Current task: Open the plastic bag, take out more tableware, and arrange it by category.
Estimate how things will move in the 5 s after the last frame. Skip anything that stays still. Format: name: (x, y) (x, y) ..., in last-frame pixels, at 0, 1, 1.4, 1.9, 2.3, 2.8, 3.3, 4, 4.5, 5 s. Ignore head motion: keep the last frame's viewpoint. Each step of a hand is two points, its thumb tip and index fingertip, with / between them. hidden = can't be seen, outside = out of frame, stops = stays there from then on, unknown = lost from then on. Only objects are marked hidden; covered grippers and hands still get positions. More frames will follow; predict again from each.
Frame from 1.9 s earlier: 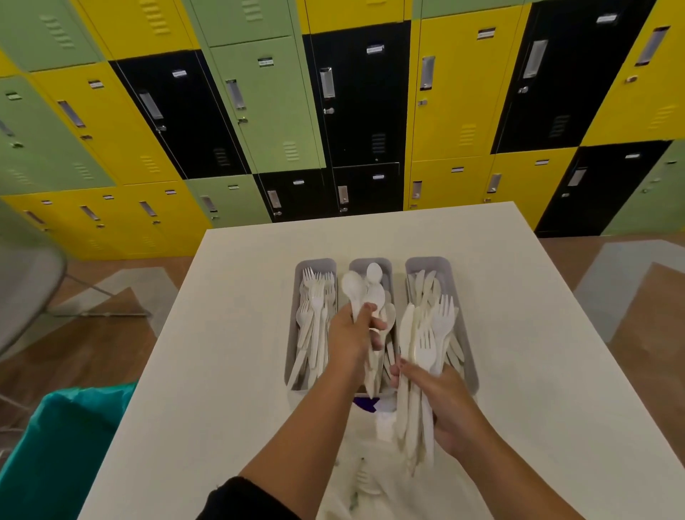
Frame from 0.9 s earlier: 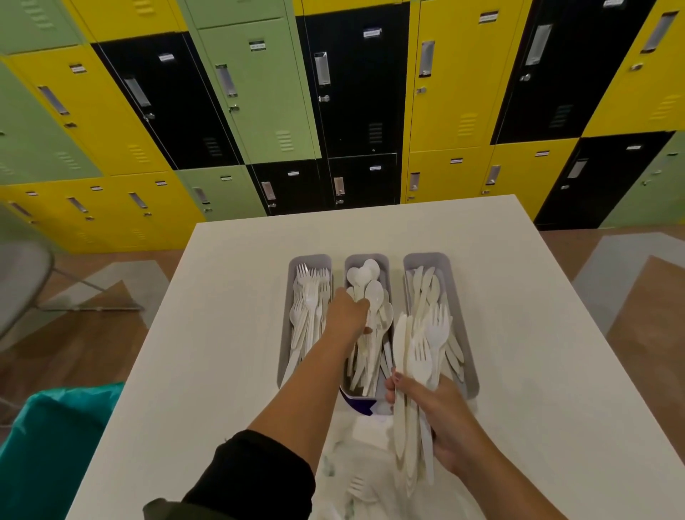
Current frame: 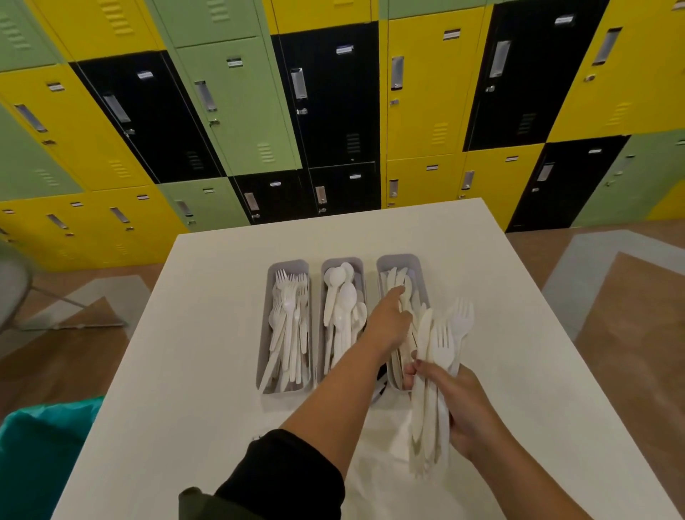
bunch of white plastic knives and forks: (433, 381) (434, 375) (442, 371) (421, 373) (392, 382) (371, 382) (360, 378) (386, 366) (409, 348) (435, 343)
white plastic knife: (422, 359) (405, 338) (403, 307) hidden hidden hidden hidden hidden hidden hidden
few white plastic forks: hidden hidden hidden (428, 311) (377, 291) (313, 296) (281, 293) (280, 298) hidden hidden
left hand: (405, 309)/(403, 283) (402, 328)/(412, 332) (405, 294)/(400, 288) (431, 326)/(412, 313) (371, 291)/(370, 302) (325, 283)/(319, 282) (287, 296)/(282, 291) (394, 365)/(384, 349) (407, 343)/(417, 360) (422, 339)/(426, 356)
right hand: (412, 365)/(406, 359) (414, 352)/(404, 338) (419, 341)/(413, 337) (395, 344)/(386, 348) (365, 354)/(369, 365) (344, 363)/(348, 371) (337, 367)/(338, 372) (368, 331)/(358, 341) (402, 330)/(391, 324) (417, 330)/(419, 323)

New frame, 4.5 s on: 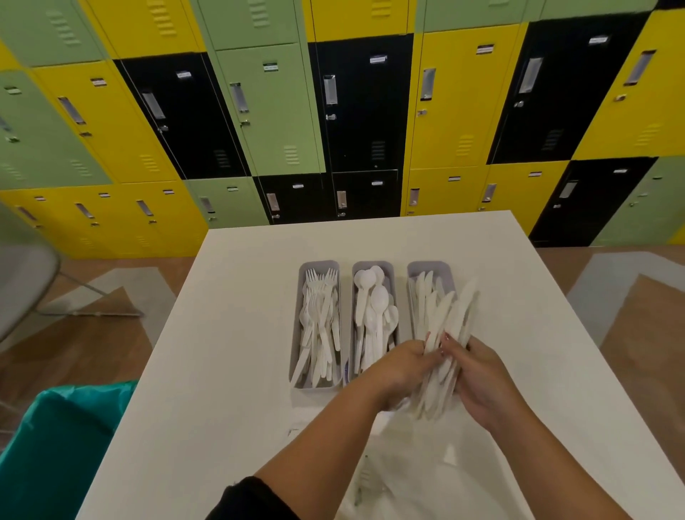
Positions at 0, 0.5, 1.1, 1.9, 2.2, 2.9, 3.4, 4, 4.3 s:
bunch of white plastic knives and forks: (447, 352) (473, 348) (488, 358) (487, 372) (491, 370) (474, 349) (493, 348) (471, 344) (469, 341)
few white plastic knives: hidden hidden hidden hidden hidden (443, 342) (443, 318) hidden hidden
left hand: (446, 347)/(453, 364) (460, 344)/(462, 362) (437, 318)/(440, 322) (436, 311)/(441, 317) (464, 287)/(442, 279) (448, 337)/(445, 353) (452, 311)/(446, 316) (451, 324)/(466, 333) (462, 324)/(465, 335)
right hand: (442, 334)/(429, 327) (456, 335)/(457, 328) (473, 329)/(468, 328) (465, 334)/(457, 333) (475, 324)/(470, 327) (460, 332)/(454, 321) (478, 327)/(472, 316) (471, 329)/(450, 322) (459, 326)/(450, 321)

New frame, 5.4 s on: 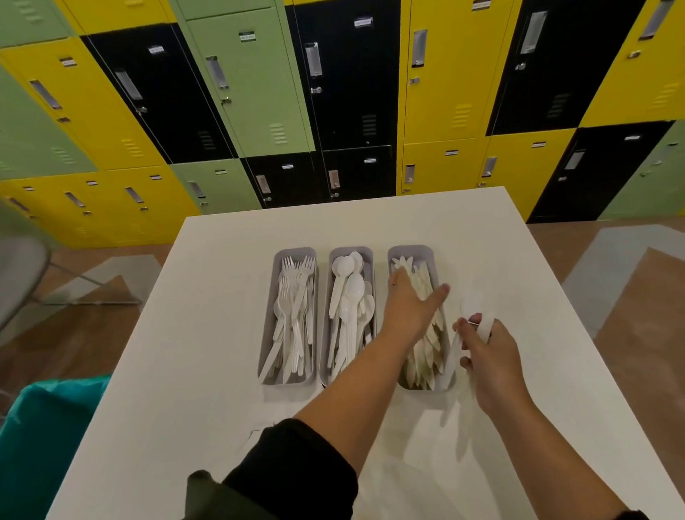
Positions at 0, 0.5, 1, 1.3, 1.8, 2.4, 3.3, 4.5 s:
bunch of white plastic knives and forks: (462, 345) (428, 342) (408, 362) (406, 349) (396, 301) (389, 286) hidden hidden
translucent white plastic bag: (396, 491) (396, 491) (396, 491) (396, 491) (396, 491) (396, 491) outside outside
white plastic fork: hidden (393, 323) (298, 283) (292, 321) stops
left hand: (445, 283)/(412, 267) (390, 315)/(402, 313) (289, 289)/(287, 280) (354, 295)/(360, 292) (410, 340)/(406, 311) (391, 379)/(393, 362) (335, 518)/(359, 473) outside/(314, 475)
right hand: (460, 319)/(459, 318) (407, 332)/(394, 322) (393, 331)/(380, 326) (399, 331)/(386, 322) (419, 296)/(412, 277) (414, 314)/(397, 300) (352, 447)/(344, 444) outside

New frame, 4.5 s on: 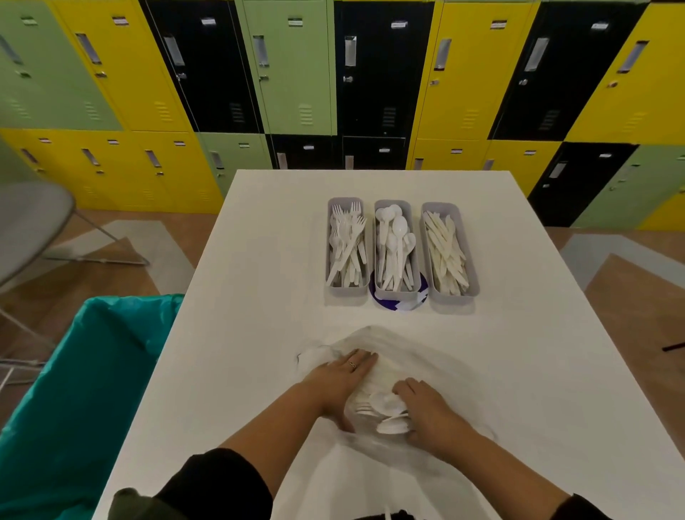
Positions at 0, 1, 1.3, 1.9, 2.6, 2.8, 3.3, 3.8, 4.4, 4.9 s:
bunch of mixed white plastic cutlery: (387, 412) (490, 313) (493, 308) (458, 298) (485, 285) (483, 283) (468, 276) (471, 277) (466, 276) (473, 276)
translucent white plastic bag: (394, 429) (413, 418) (411, 406) stops
white plastic knife: hidden hidden hidden (439, 274) (442, 224) hidden hidden hidden hidden hidden
pair of white plastic spoons: hidden hidden hidden hidden hidden hidden (447, 248) (450, 250) (448, 243) (399, 234)
left hand: (354, 430)/(372, 349) (360, 416)/(377, 345) (406, 380)/(394, 366) (430, 272)/(434, 287) (444, 215)/(438, 224) (477, 226)/(466, 240) (460, 256)/(454, 265) (460, 256)/(457, 266) (452, 250)/(456, 260) (404, 241)/(399, 244)
right hand: (405, 422)/(390, 391) (484, 302)/(468, 294) (471, 288)/(471, 286) (437, 295)/(429, 283) (465, 276)/(460, 272) (467, 271)/(459, 268) (450, 267)/(449, 264) (454, 264)/(453, 264) (452, 261)/(448, 260) (461, 262)/(458, 264)

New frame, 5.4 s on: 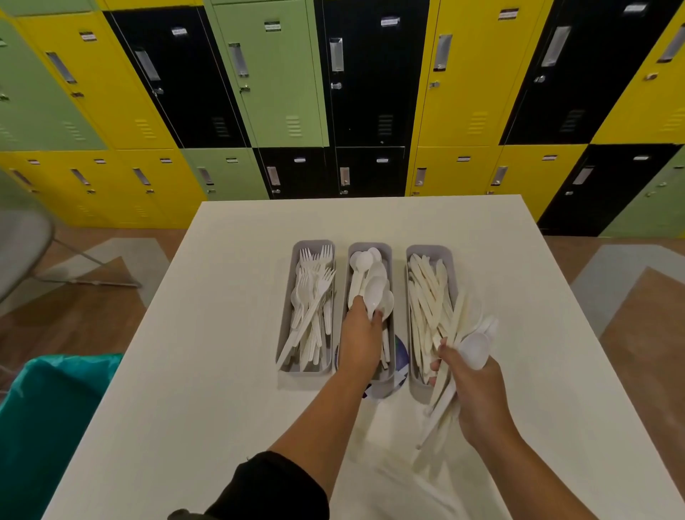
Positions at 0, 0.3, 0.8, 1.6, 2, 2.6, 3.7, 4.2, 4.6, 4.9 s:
bunch of mixed white plastic cutlery: (455, 367) (449, 365) (445, 369) (440, 370) (451, 372) (472, 362) (452, 372) (407, 376) (408, 360) (416, 336)
pair of white plastic spoons: (375, 292) (380, 288) (370, 299) (376, 305) stops
white plastic knife: hidden hidden hidden (426, 356) (435, 349) (444, 344) hidden hidden hidden hidden
white plastic fork: hidden hidden hidden hidden hidden hidden (438, 308) (309, 279) (314, 294) (314, 294)
left hand: (378, 305)/(372, 301) (382, 299)/(376, 293) (371, 313)/(367, 305) (388, 309)/(371, 311) (446, 314)/(452, 335) (458, 325)/(463, 330) (438, 314)/(438, 332) (307, 288)/(315, 293) (398, 332)/(386, 312) (404, 351)/(415, 352)
right hand: (440, 345)/(439, 342) (434, 344)/(435, 345) (427, 345)/(427, 344) (424, 348)/(411, 349) (443, 343)/(432, 337) (458, 337)/(463, 322) (436, 337)/(427, 339) (384, 347)/(377, 341) (398, 325)/(395, 331) (407, 315)/(396, 317)

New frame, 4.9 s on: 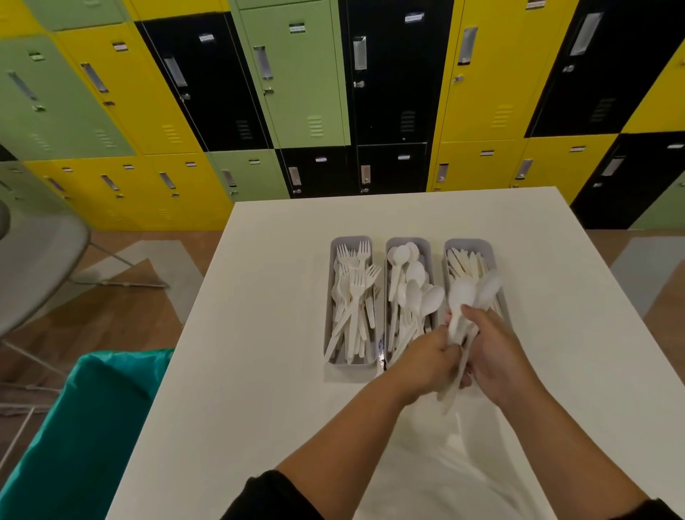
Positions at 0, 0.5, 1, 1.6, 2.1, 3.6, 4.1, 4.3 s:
bunch of mixed white plastic cutlery: (469, 327) (481, 312) (480, 324) (469, 320) (454, 317) hidden hidden hidden
white plastic spoon: (461, 298) (440, 288) (396, 284) hidden hidden hidden hidden hidden
white plastic spoon: (487, 292) (498, 282) (491, 288) (471, 286) (441, 283) (429, 296) stops
white plastic fork: hidden (483, 302) (483, 304) (467, 306) (447, 312) hidden (365, 272) (363, 284)
left hand: (457, 342)/(467, 343) (443, 323)/(457, 334) (390, 308)/(400, 319) (422, 285)/(415, 294) (431, 273)/(441, 275) (423, 272)/(417, 259) (363, 283)/(362, 297) (364, 293)/(351, 295)
right hand: (459, 306)/(447, 309) (473, 319)/(460, 308) (473, 320)/(462, 317) (461, 322)/(447, 325) (443, 328)/(434, 338) (482, 322)/(460, 320) (455, 325)/(431, 330) (464, 313)/(437, 326)

